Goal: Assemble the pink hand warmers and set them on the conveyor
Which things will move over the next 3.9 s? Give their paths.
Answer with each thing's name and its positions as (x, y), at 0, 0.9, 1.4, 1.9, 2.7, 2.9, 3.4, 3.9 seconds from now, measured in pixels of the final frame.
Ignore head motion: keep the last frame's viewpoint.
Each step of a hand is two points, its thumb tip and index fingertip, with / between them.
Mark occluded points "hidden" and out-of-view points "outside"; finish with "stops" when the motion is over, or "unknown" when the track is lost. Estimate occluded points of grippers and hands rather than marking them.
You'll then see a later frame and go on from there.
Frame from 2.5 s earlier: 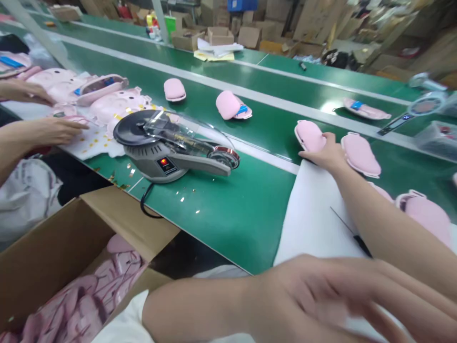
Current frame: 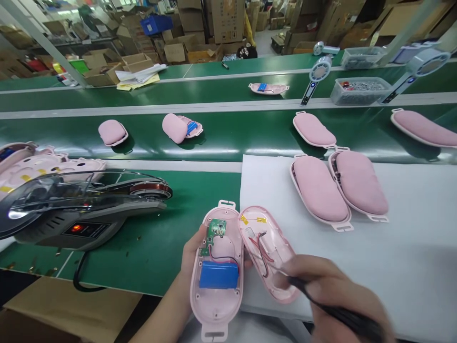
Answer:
pink hand warmer base with circuit board and blue battery: (218, 271) (217, 268) (217, 270) (220, 270) (220, 271) (220, 275) (214, 279) (215, 279)
black-handled screwdriver: (307, 289) (252, 265) (252, 263) (281, 260) (322, 257) (322, 257) (322, 257) hidden
left hand: (209, 224)/(242, 230) (211, 224)/(242, 235) (210, 224)/(243, 233) (207, 228)/(244, 245) (212, 235)/(240, 244) (214, 236)/(236, 244) (212, 244)/(232, 248) (215, 245)/(237, 249)
right hand: (326, 318)/(302, 291) (248, 270)/(241, 264) (249, 270)/(243, 269) unknown

